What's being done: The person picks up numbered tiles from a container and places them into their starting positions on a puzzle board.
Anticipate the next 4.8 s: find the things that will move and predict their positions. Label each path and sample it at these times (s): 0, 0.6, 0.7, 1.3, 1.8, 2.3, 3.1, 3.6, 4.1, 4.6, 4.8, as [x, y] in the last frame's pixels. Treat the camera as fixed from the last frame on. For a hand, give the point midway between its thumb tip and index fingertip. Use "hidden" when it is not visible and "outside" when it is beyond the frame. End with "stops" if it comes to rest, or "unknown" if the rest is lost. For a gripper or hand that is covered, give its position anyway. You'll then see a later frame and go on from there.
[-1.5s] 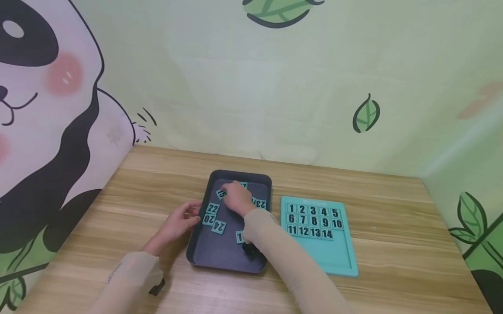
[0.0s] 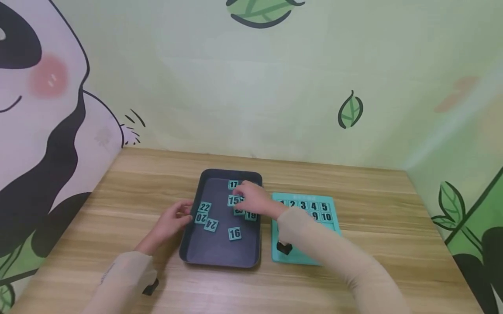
teal number 15 tile: [233, 201] [276, 206] [283, 207] [320, 215] [331, 227] [329, 228] hidden hidden [329, 228] stops
right hand: [233, 197] [271, 203] [277, 203] [312, 210] [322, 221] [320, 222] [298, 209] [268, 200] [242, 206] [233, 223] [232, 225]

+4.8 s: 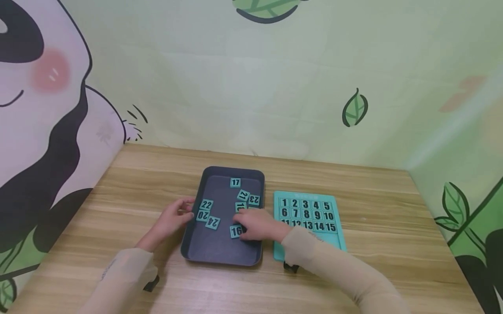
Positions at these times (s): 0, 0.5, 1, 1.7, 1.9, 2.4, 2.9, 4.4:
teal number 16 tile: [237, 231] [241, 224] [268, 209] [289, 232] [288, 235] stops
right hand: [234, 223] [240, 217] [265, 206] [284, 227] [283, 229] [279, 228] [270, 200] [234, 182]

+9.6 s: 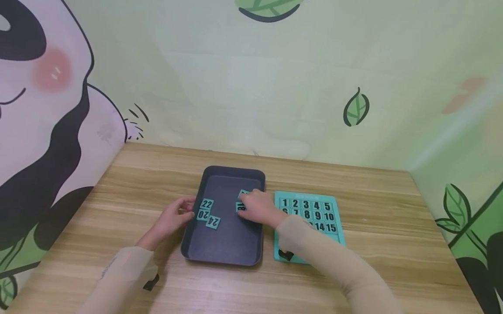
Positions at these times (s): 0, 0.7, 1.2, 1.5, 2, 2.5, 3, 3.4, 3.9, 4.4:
teal number 18 tile: [240, 207] [240, 210] [242, 209] [254, 207] [289, 208] [310, 222] [311, 237] stops
right hand: [237, 202] [237, 206] [239, 204] [251, 204] [283, 204] [302, 218] [304, 231] [302, 231] [296, 216] [270, 208]

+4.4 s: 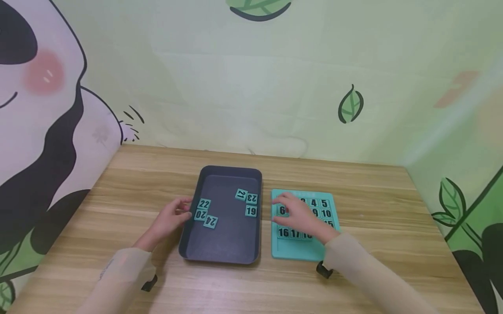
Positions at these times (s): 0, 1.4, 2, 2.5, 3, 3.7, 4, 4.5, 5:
teal number 19 tile: [251, 210] [250, 211] [250, 207] [277, 204] [305, 212] [321, 232] [319, 234] [319, 235] hidden
right hand: [267, 206] [247, 207] [247, 203] [272, 201] [298, 209] [312, 226] [310, 229] [308, 227] [296, 217]

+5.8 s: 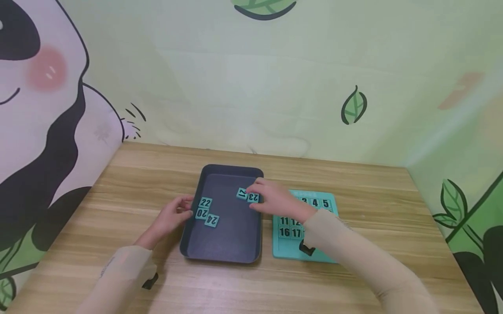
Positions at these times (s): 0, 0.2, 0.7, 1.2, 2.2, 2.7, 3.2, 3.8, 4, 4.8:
teal number 20 tile: [202, 214] [202, 214] [202, 214] [201, 213] [201, 224] [203, 234] [204, 235] [203, 232] [204, 226] [258, 211]
right hand: [246, 197] [233, 194] [207, 201] [202, 207] [202, 218] [208, 228] [204, 226] [207, 226] [208, 221] [256, 207]

